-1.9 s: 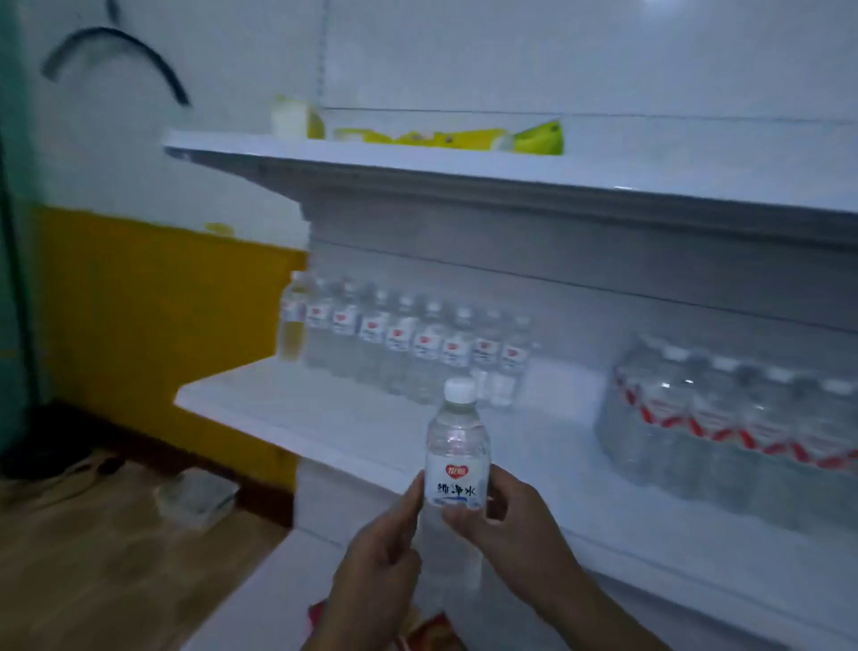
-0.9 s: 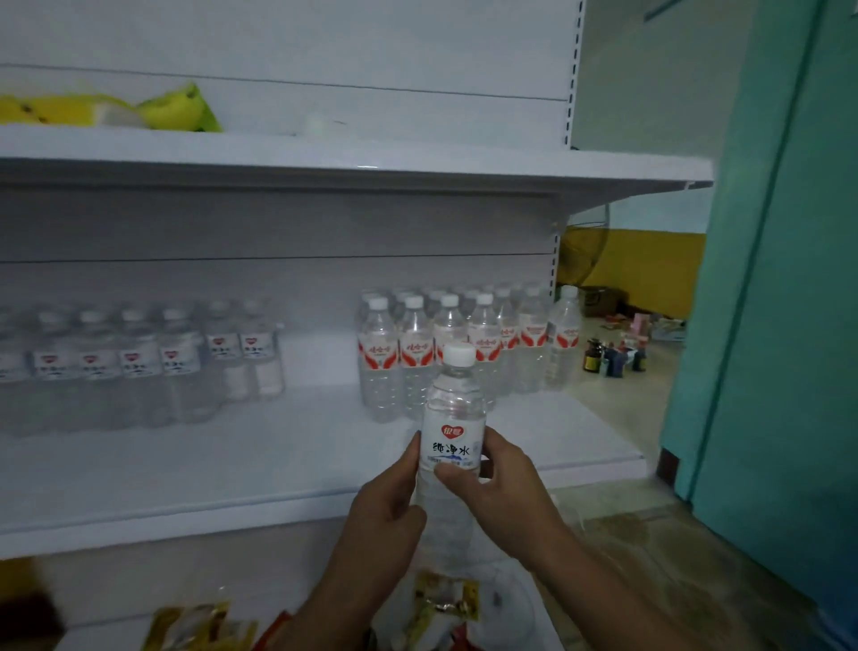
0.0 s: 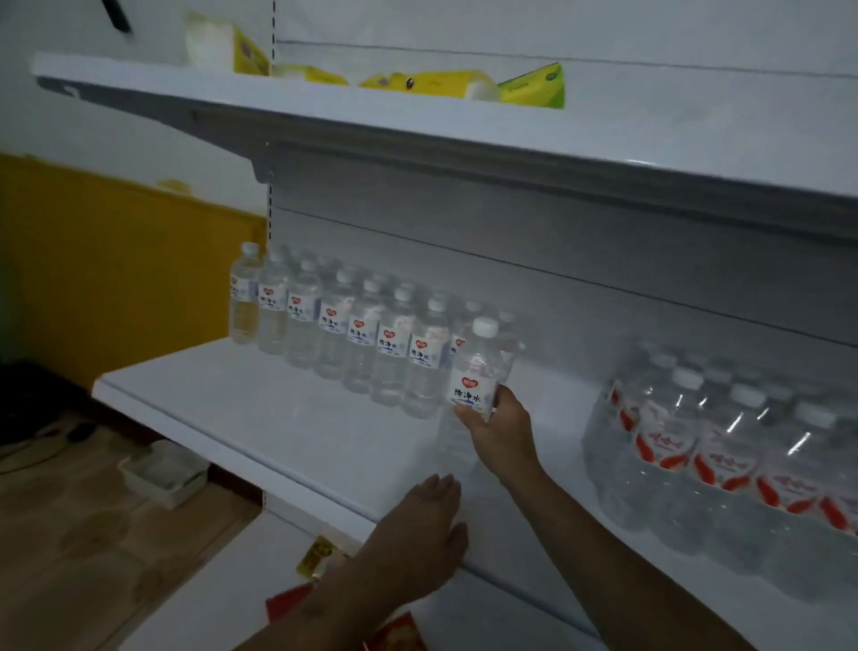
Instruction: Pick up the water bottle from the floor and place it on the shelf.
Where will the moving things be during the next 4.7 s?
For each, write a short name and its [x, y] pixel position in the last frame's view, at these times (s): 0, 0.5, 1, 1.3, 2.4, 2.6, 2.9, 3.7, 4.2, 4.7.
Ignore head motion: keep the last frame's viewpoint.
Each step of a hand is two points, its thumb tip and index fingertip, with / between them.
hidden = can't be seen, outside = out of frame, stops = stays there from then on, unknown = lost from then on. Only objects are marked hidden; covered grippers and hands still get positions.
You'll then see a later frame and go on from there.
water bottle with white heart-logo label: [471, 396] [460, 366] stops
left hand: [469, 515]/[461, 470] [470, 519]/[458, 476] [471, 526]/[455, 489] [460, 515]/[441, 476] unknown
right hand: [458, 406]/[473, 389] [450, 381]/[462, 371] [446, 381]/[465, 378] [441, 402]/[463, 395] unknown

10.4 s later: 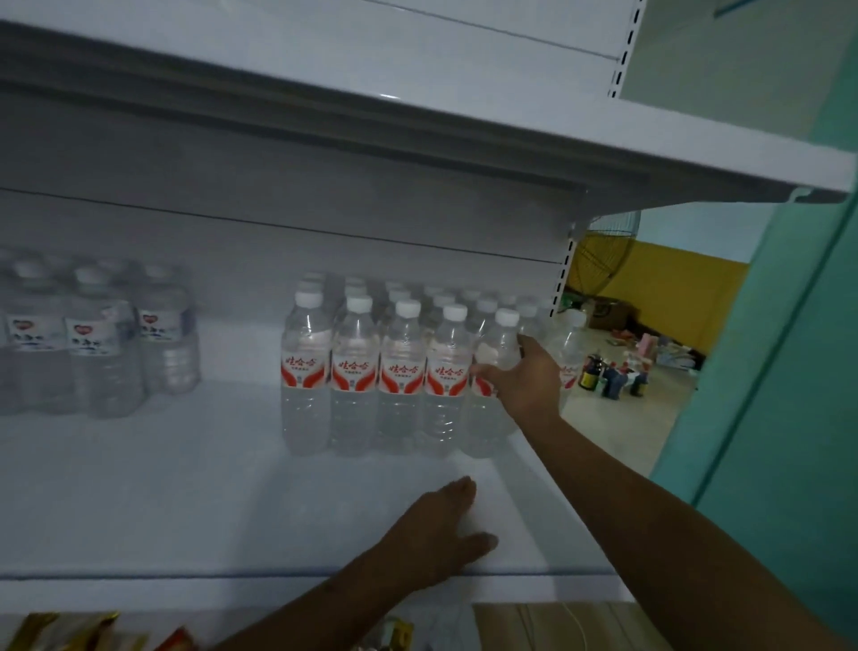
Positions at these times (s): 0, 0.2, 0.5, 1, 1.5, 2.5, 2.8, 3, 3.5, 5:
left hand: [496, 529]/[473, 465] [499, 557]/[472, 487] [497, 550]/[467, 488] [89, 587]/[92, 516] unknown
right hand: [466, 367]/[505, 344] [463, 368]/[502, 345] [491, 374]/[522, 359] [12, 470]/[60, 406] unknown

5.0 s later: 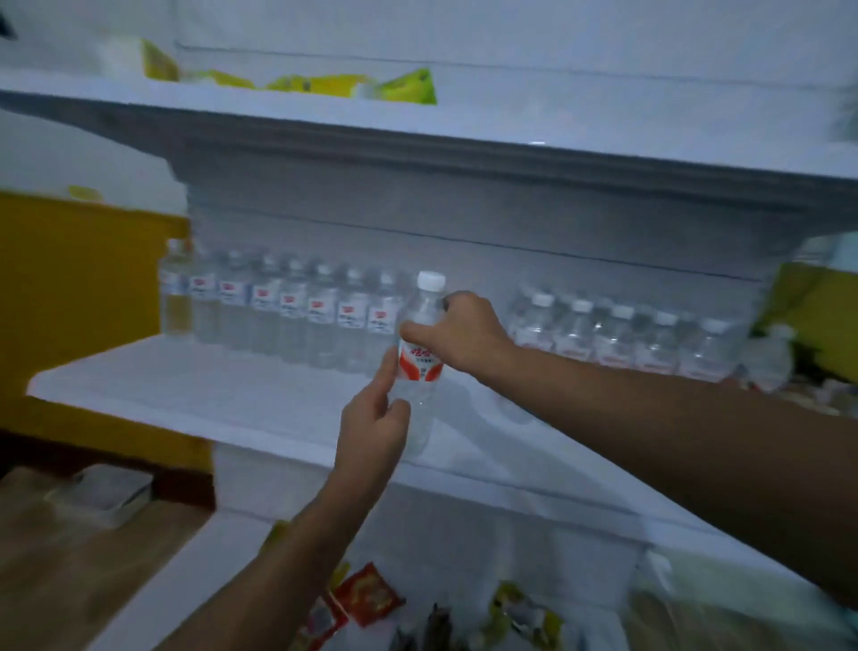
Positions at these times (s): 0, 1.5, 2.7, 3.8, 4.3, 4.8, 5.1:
water bottle with red label: [418, 362] [739, 397] [736, 386] hidden hidden hidden hidden
left hand: [403, 404]/[403, 346] [704, 490]/[697, 478] [647, 469]/[647, 445] outside unknown
right hand: [401, 327]/[421, 329] [722, 363]/[744, 362] [738, 389]/[752, 384] outside unknown

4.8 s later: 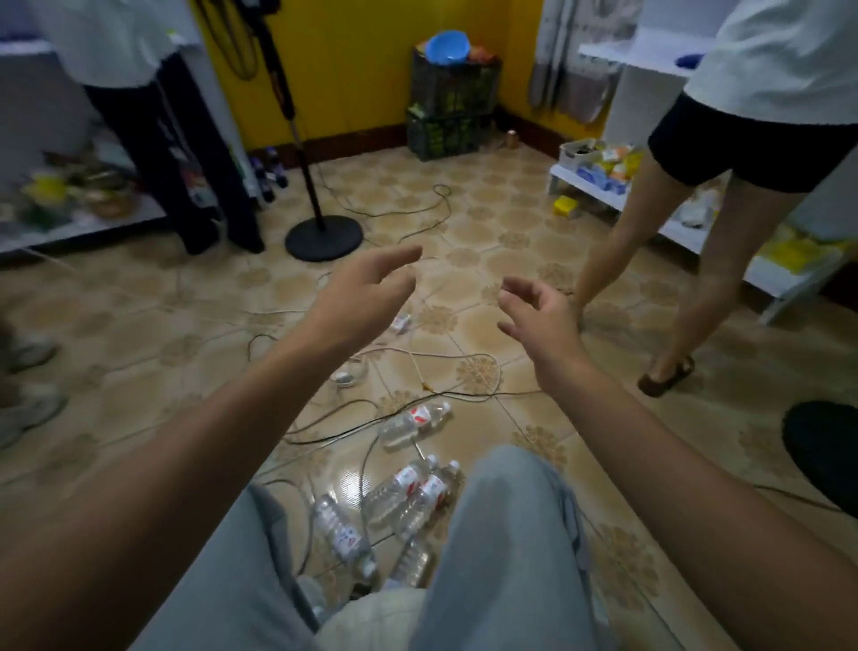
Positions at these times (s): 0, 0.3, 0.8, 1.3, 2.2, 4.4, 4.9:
water bottle with red label: [425, 502] [425, 502] [425, 502] [425, 502] [464, 476] hidden hidden
left hand: [414, 273]/[424, 241] [302, 313]/[304, 282] [319, 387]/[322, 366] [406, 462]/[415, 457] [450, 461]/[457, 464] unknown
right hand: [501, 292]/[502, 281] [385, 313]/[384, 302] [359, 381]/[358, 372] [415, 472]/[421, 475] [453, 470]/[463, 474] unknown

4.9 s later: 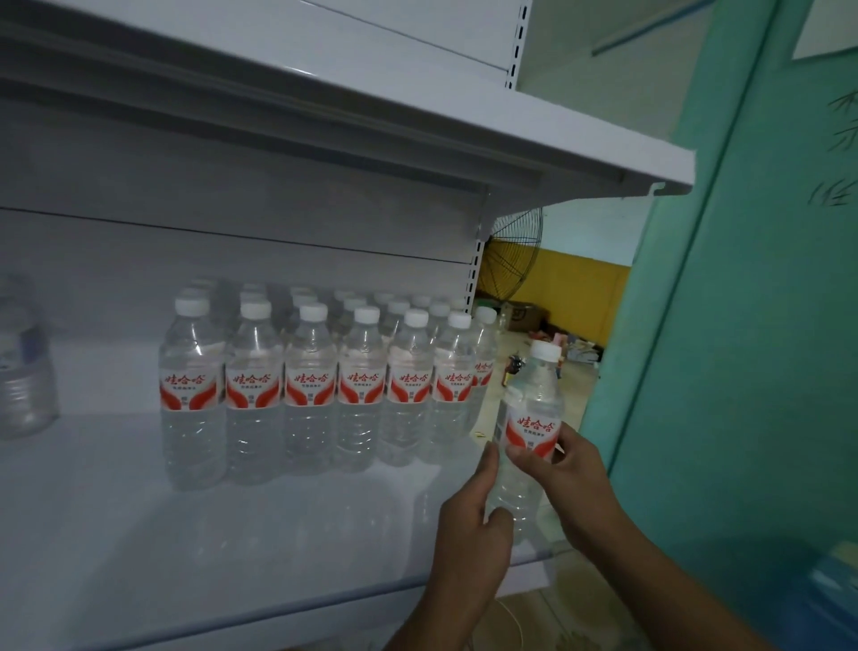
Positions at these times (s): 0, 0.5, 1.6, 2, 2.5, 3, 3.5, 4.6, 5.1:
water bottle with red label: [527, 440] [508, 413] [487, 388] [487, 389] [489, 389] [489, 389] [489, 389] hidden hidden
left hand: [492, 502]/[490, 433] [486, 484]/[484, 431] [490, 527]/[477, 480] [478, 511]/[466, 473] [426, 502]/[418, 456] outside [253, 633]/[272, 561] unknown
right hand: [505, 450]/[517, 423] [493, 423]/[504, 396] [475, 397]/[483, 374] [484, 402]/[503, 375] [465, 421]/[483, 397] [570, 378]/[608, 380] [583, 560]/[601, 533] unknown

